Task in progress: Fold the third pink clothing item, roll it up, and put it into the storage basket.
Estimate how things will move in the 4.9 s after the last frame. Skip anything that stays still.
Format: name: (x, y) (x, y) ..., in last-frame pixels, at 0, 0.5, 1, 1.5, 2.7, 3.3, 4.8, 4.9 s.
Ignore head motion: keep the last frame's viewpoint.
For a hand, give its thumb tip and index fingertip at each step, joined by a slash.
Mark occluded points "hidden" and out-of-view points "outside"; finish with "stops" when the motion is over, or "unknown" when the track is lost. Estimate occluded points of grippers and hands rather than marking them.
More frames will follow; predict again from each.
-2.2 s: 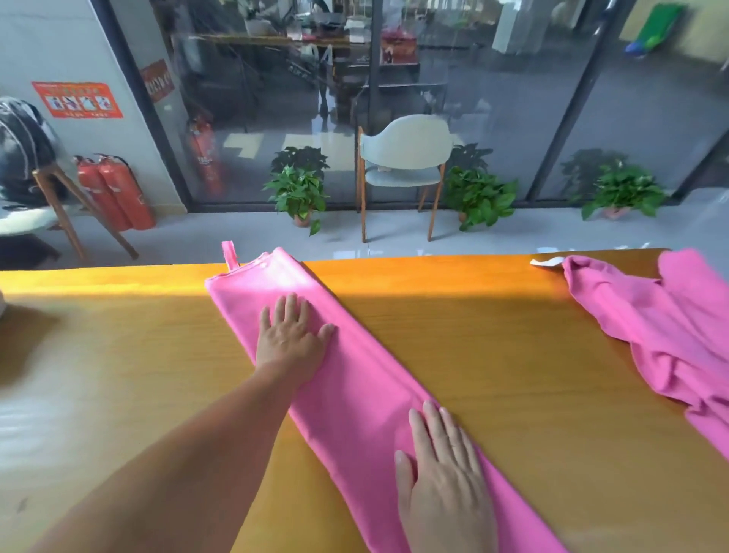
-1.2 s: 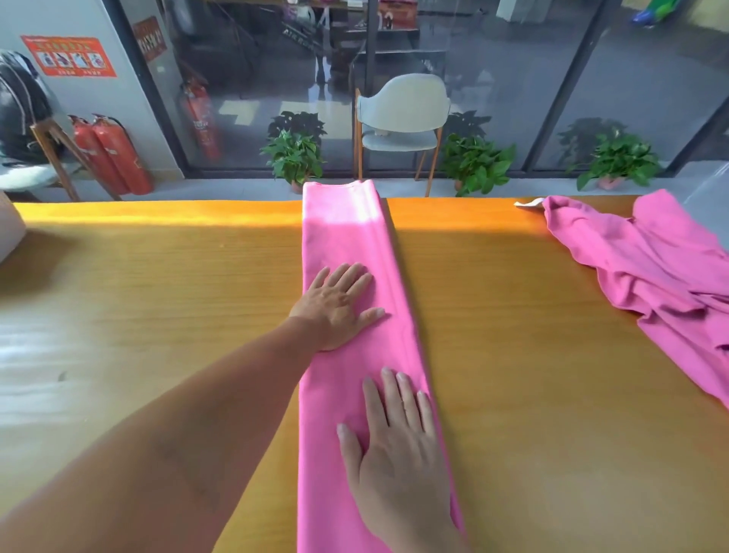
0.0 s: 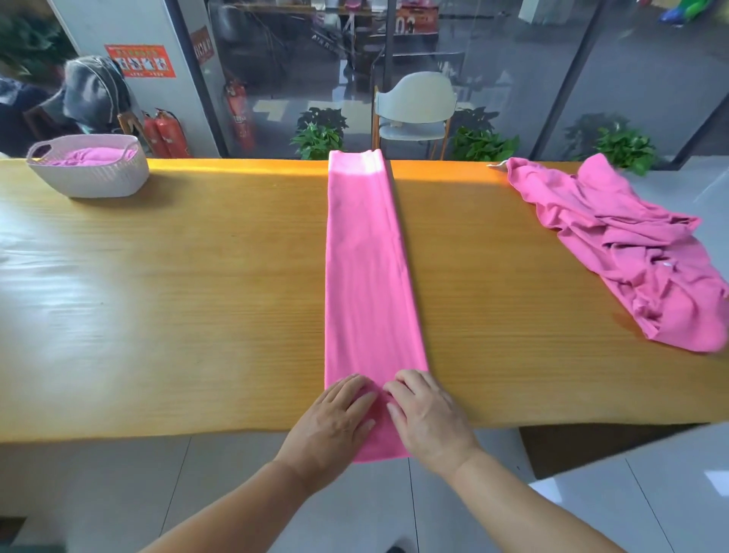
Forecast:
pink folded cloth with elastic loop: (368, 291) (366, 274) (365, 266) (367, 261) (369, 255) (366, 249) (365, 241) (365, 239)
left hand: (374, 417)/(377, 396) (376, 374)/(373, 335) (372, 375)/(369, 369) (359, 393)/(361, 387) (349, 344)/(360, 337) (362, 351)/(363, 352) (361, 335)/(367, 332) (357, 332)/(366, 335)
right hand: (392, 404)/(388, 395) (393, 371)/(378, 344) (381, 396)/(380, 376) (395, 371)/(390, 368) (384, 347)/(390, 344) (380, 352)/(384, 359) (382, 346)/(385, 339) (384, 341)/(389, 340)

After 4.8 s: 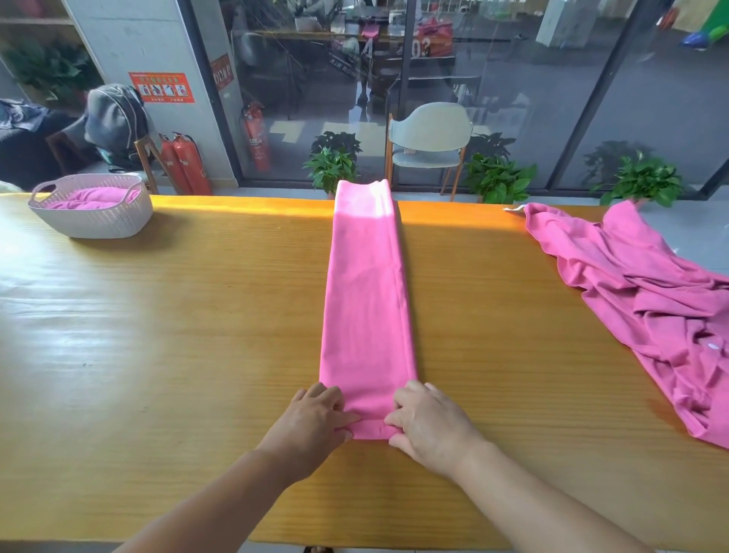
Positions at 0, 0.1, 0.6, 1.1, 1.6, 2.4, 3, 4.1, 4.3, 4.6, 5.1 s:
pink folded cloth with elastic loop: (367, 308) (367, 306) (364, 300) (363, 297) (362, 289) (362, 282) (358, 277) (361, 262) (363, 260) (363, 257) (363, 251)
left hand: (358, 424)/(366, 413) (353, 423)/(364, 416) (337, 403)/(346, 404) (355, 397)/(356, 397) (351, 366)/(354, 366) (354, 369)/(355, 368) (358, 366)/(359, 355) (358, 344)/(360, 325) (357, 336)/(359, 327) (353, 326)/(354, 327) (361, 325)/(355, 320)
right hand: (381, 435)/(386, 422) (384, 427)/(390, 422) (384, 407)/(386, 402) (378, 416)/(391, 411) (384, 377)/(386, 376) (374, 371)/(386, 372) (376, 359)/(379, 356) (373, 333)/(376, 326) (368, 322)/(372, 327) (368, 338)/(375, 324) (372, 324)/(389, 325)

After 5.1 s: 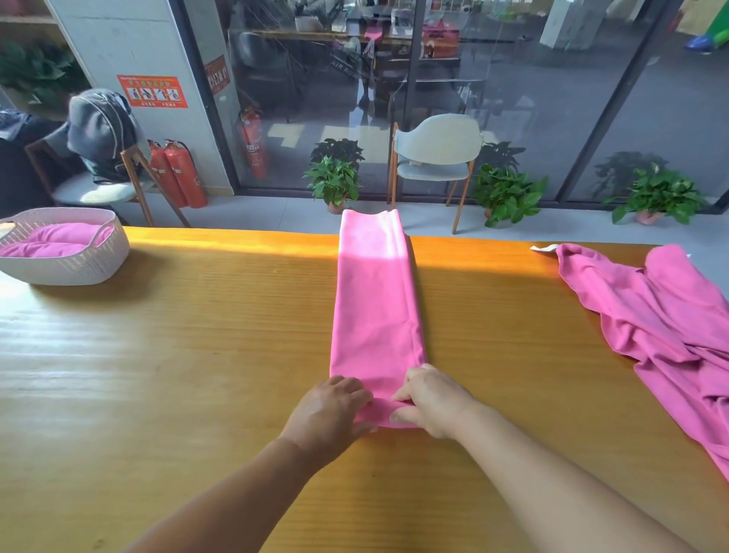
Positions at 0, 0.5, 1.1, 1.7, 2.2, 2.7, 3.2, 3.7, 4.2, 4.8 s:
pink folded cloth with elastic loop: (376, 322) (375, 314) (375, 306) (372, 326) (367, 331) (366, 324) (363, 325) (361, 352) (359, 345) (359, 340)
left hand: (374, 421)/(367, 409) (368, 391)/(367, 389) (370, 396)/(370, 369) (363, 417)/(363, 401) (358, 414)/(361, 400) (360, 400)/(363, 372) (357, 391)/(359, 383) (353, 437)/(357, 398) (351, 409)/(352, 400) (349, 408)/(349, 379)
right hand: (388, 417)/(411, 424) (388, 401)/(381, 396) (386, 389)/(387, 372) (384, 416)/(381, 400) (381, 435)/(377, 404) (383, 398)/(379, 384) (388, 404)/(380, 384) (381, 439)/(374, 412) (372, 431)/(372, 403) (379, 406)/(368, 398)

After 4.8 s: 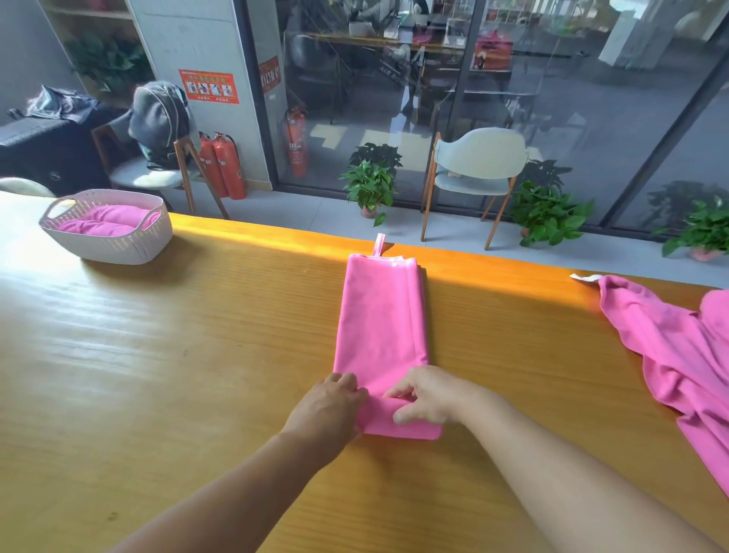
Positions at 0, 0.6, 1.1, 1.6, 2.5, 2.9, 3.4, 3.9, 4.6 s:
pink folded cloth with elastic loop: (382, 351) (371, 345) (377, 361) (369, 352) (370, 354) (379, 380) (375, 367) (374, 383) (377, 391)
left hand: (364, 419)/(367, 389) (366, 402)/(365, 384) (359, 421)/(367, 389) (363, 387)/(365, 362) (359, 402)/(355, 382) (345, 422)/(356, 388) (357, 393)/(355, 370) (350, 424)/(350, 393) (355, 417)/(364, 377)
right hand: (395, 421)/(384, 411) (397, 413)/(385, 391) (390, 422)/(386, 403) (384, 412)/(387, 385) (382, 405)/(375, 367) (382, 431)/(377, 401) (378, 416)/(380, 387) (376, 416)/(373, 384) (382, 426)/(377, 397)

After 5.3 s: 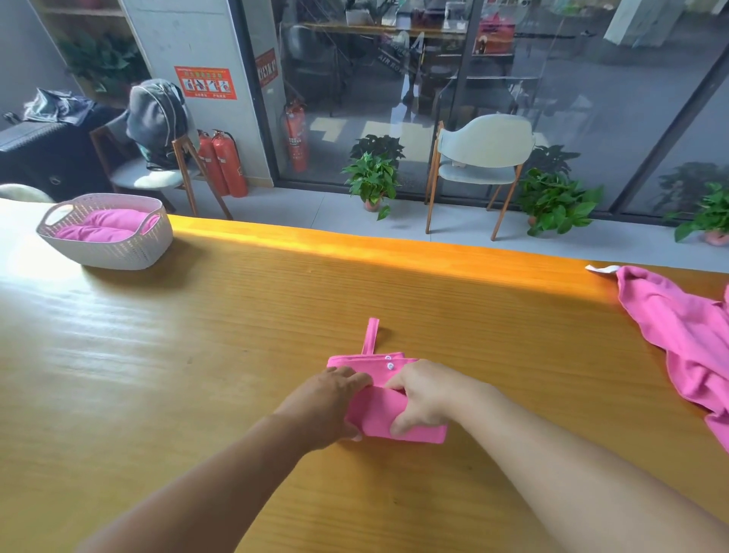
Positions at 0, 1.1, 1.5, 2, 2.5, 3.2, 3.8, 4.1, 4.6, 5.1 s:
pink folded cloth with elastic loop: (382, 402) (382, 373) (384, 387) (365, 369) (336, 368) (329, 381) (324, 408) (291, 417) (273, 449) (279, 423)
left hand: (363, 433)/(371, 380) (368, 391)/(372, 346) (367, 399)/(380, 351) (356, 342)/(312, 336) (354, 347)/(363, 353) (342, 365)/(362, 375) (349, 391)/(363, 367) (317, 422)/(336, 388) (278, 467)/(313, 439) (279, 426)/(309, 402)
right hand: (390, 430)/(395, 410) (394, 400)/(385, 347) (387, 396)/(387, 372) (373, 385)/(378, 383) (380, 354)/(377, 359) (368, 343)/(363, 348) (327, 361)/(353, 372) (316, 338)/(333, 343) (267, 379)/(291, 369) (262, 368)/(270, 370)

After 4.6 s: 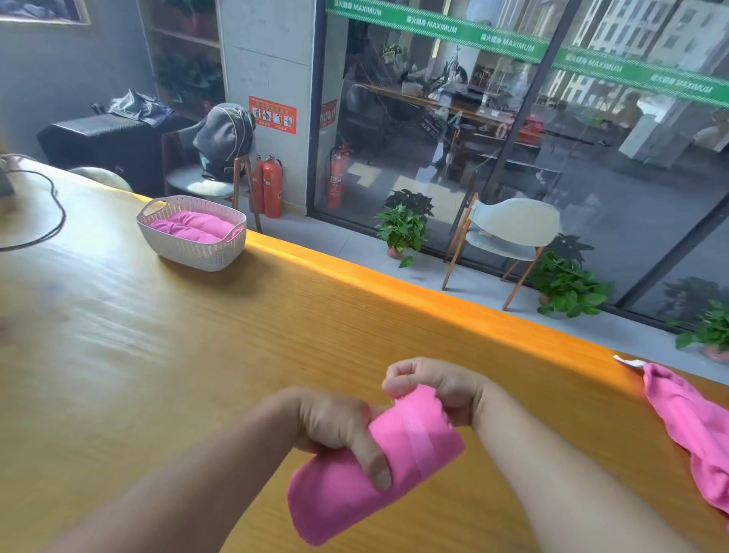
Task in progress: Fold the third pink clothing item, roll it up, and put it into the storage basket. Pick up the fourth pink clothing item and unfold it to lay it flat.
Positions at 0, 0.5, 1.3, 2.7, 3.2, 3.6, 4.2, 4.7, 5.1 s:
pink folded cloth with elastic loop: (374, 465) (370, 443) (280, 351) (201, 198) (202, 203) (188, 200) (188, 200) hidden hidden
left hand: (382, 483)/(415, 463) (394, 444)/(406, 429) (263, 305)/(201, 300) (163, 187)/(169, 179) (169, 192)/(165, 180) (180, 183)/(172, 197) (296, 296)/(276, 317) outside outside
right hand: (374, 400)/(394, 395) (355, 389)/(353, 392) (305, 385)/(313, 354) (227, 205)/(232, 210) (226, 207)/(239, 217) (212, 189)/(206, 205) (319, 312)/(312, 334) outside outside

